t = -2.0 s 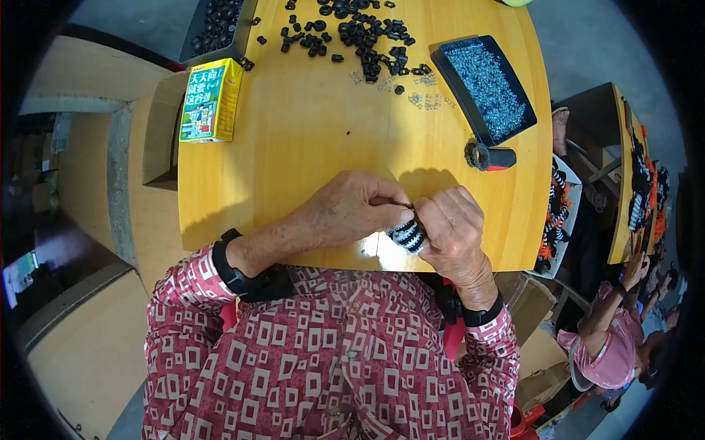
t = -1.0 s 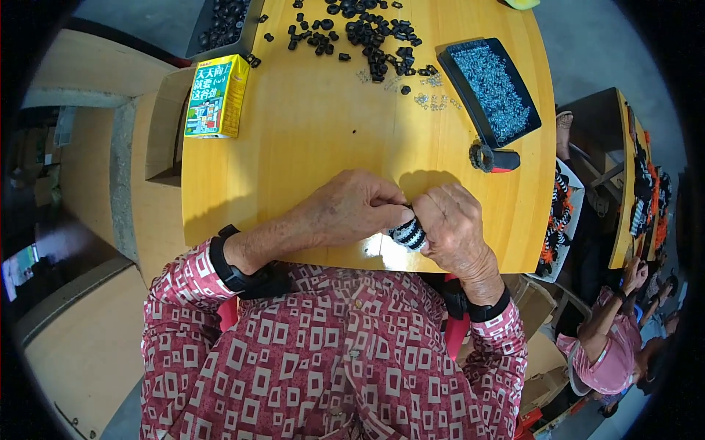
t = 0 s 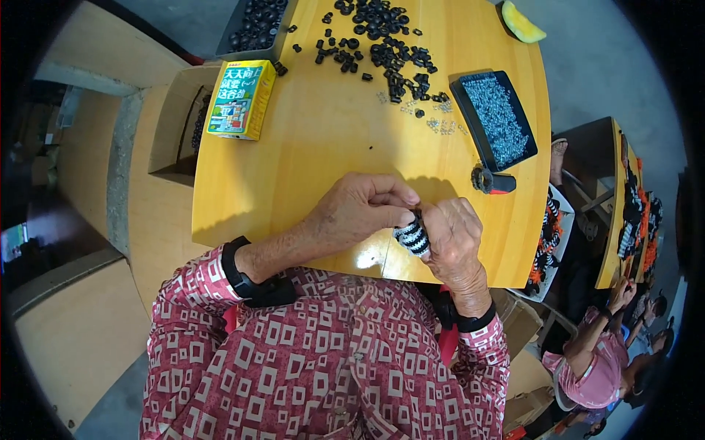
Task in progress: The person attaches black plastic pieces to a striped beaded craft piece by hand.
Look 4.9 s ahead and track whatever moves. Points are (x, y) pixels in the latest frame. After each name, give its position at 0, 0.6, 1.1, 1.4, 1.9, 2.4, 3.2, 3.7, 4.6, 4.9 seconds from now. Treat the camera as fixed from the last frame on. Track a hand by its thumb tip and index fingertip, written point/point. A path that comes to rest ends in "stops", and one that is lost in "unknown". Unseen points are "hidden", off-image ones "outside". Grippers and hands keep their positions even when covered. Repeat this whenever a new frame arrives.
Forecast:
black plastic cord lock: (416, 212) (408, 208) (413, 219) (419, 212) (426, 201) hidden hidden hidden hidden hidden
left hand: (408, 214)/(414, 204) (397, 207)/(404, 189) (403, 211)/(412, 190) (404, 203)/(412, 192) (407, 191)/(417, 186) (410, 201)/(419, 183) (217, 144)/(220, 125) (333, 218)/(342, 175) (369, 44)/(374, 34) (364, 48)/(371, 40)
right hand: (421, 228)/(428, 219) (411, 218)/(419, 187) (414, 224)/(418, 198) (411, 218)/(421, 200) (420, 204)/(432, 194) (416, 212)/(422, 189) (411, 214)/(411, 191) (407, 223)/(408, 202) (382, 221)/(395, 181) (384, 221)/(396, 182)

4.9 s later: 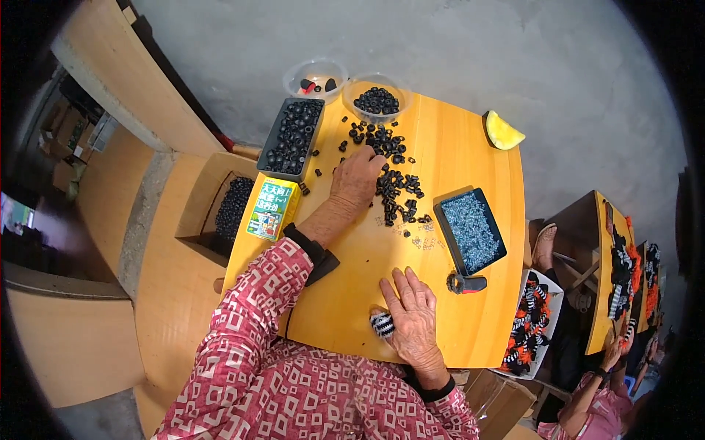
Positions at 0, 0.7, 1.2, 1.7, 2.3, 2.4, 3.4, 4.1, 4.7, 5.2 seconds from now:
left hand: (372, 171)/(377, 164) (390, 241)/(397, 236) (373, 301)/(381, 295) (373, 304)/(383, 299) (381, 302)/(384, 301) (382, 304)/(384, 302) (393, 294)/(396, 291) (398, 290)/(400, 289) (402, 288)/(397, 289) (395, 287)/(396, 287)
right hand: (376, 311)/(387, 282) (385, 304)/(393, 277) (392, 307)/(396, 281) (397, 306)/(398, 280) (406, 303)/(403, 280) (405, 304)/(402, 281) (417, 301)/(412, 279) (420, 300)/(416, 278) (423, 297)/(416, 276) (421, 294)/(414, 274)

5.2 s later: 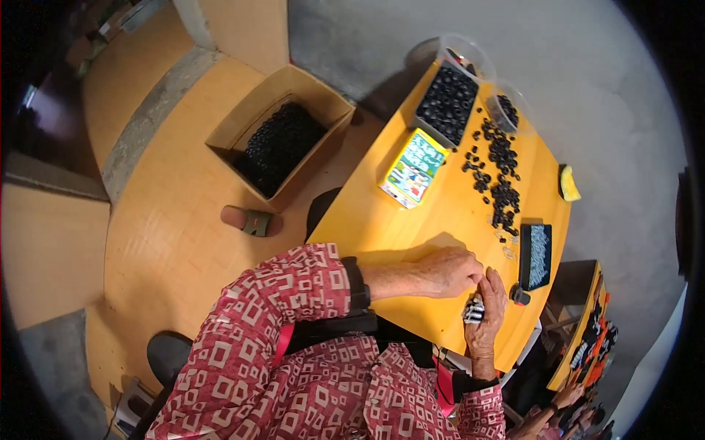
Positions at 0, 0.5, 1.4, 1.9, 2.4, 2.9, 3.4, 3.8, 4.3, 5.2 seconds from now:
round black plastic cord lock shell: hidden hidden hidden hidden hidden hidden (464, 255) (469, 271) (467, 289) (454, 266)
left hand: (471, 285)/(468, 284) (467, 279)/(468, 278) (466, 277)/(468, 274) (468, 277)/(469, 276) (466, 270)/(468, 265) (461, 264)/(463, 261) (463, 255)/(466, 252) (467, 270)/(473, 262) (466, 287)/(469, 281) (452, 267)/(458, 257)
right hand: (479, 296)/(483, 276) (473, 295)/(479, 277) (473, 292)/(480, 273) (474, 294)/(481, 276) (472, 287)/(480, 271) (468, 287)/(477, 268) (466, 284)/(476, 266) (467, 282)/(476, 264) (467, 278)/(476, 260) (491, 276)/(500, 264)

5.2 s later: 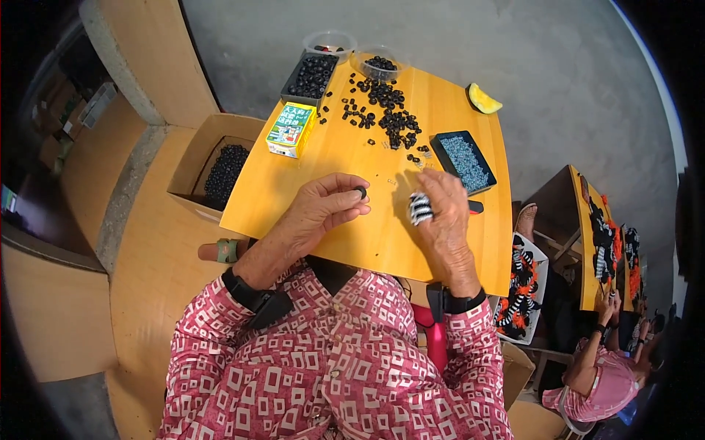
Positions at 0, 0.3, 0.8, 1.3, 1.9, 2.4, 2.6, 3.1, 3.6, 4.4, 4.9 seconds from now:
round black plastic cord lock shell: (360, 192) (358, 193) (356, 197) (363, 203) (372, 210) (379, 219) (380, 221) (382, 227) stops
small metal spring: hidden hidden hidden hidden hidden (404, 217) (402, 221) (393, 232) stops
left hand: (357, 192)/(363, 184) (353, 193)/(360, 187) (352, 197)/(358, 190) (356, 202)/(363, 196) (370, 217)/(376, 204) (377, 229)/(383, 215) (376, 228)/(382, 216) (377, 228)/(385, 219) (377, 240)/(385, 228) stops
right hand: (421, 197)/(422, 179) (441, 184)/(443, 166) (396, 184)/(393, 173) (400, 190)/(404, 181) (401, 207)/(399, 193) (408, 220)/(409, 205) (409, 235)/(411, 219) (394, 246)/(399, 229) (395, 248)/(401, 230) (391, 249)/(397, 234) (399, 247)/(402, 232)

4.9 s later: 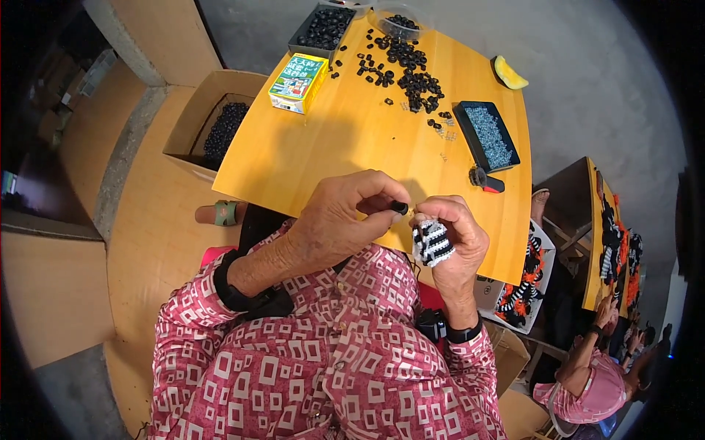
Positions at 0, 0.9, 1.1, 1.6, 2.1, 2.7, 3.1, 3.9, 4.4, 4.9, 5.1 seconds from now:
round black plastic cord lock shell: (399, 207) (399, 217) (400, 215) (401, 216) (385, 205) (375, 198) (373, 196) (371, 177) (375, 181) (371, 181) (369, 180)
small black plastic plunger: (431, 122) (431, 122) (431, 122) (431, 122) (431, 122) hidden hidden (380, 194) stops
left hand: (389, 215)/(400, 202) (391, 224)/(398, 209) (393, 223)/(399, 209) (394, 225)/(399, 209) (384, 215)/(388, 202) (371, 207)/(375, 195) (370, 205)/(374, 193) (370, 190)/(374, 174) stops

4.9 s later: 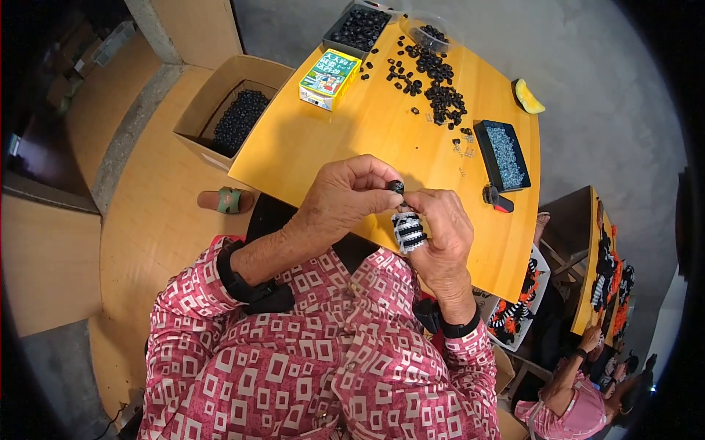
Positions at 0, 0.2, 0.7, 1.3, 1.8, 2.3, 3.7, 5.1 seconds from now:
round black plastic cord lock shell: (395, 187) (393, 186) (399, 191) (405, 196) (410, 211) (412, 217) (407, 220) (414, 224)
small black plastic plunger: (409, 201) (409, 201) (407, 202) (415, 212) (426, 213) (420, 216) (415, 221) (428, 223)
right hand: (406, 215)/(411, 198) (404, 216)/(408, 198) (402, 214)/(412, 197) (411, 226)/(423, 207) (425, 229)/(432, 209) (426, 233)/(427, 211) (422, 236)/(417, 215) (433, 235)/(432, 214)

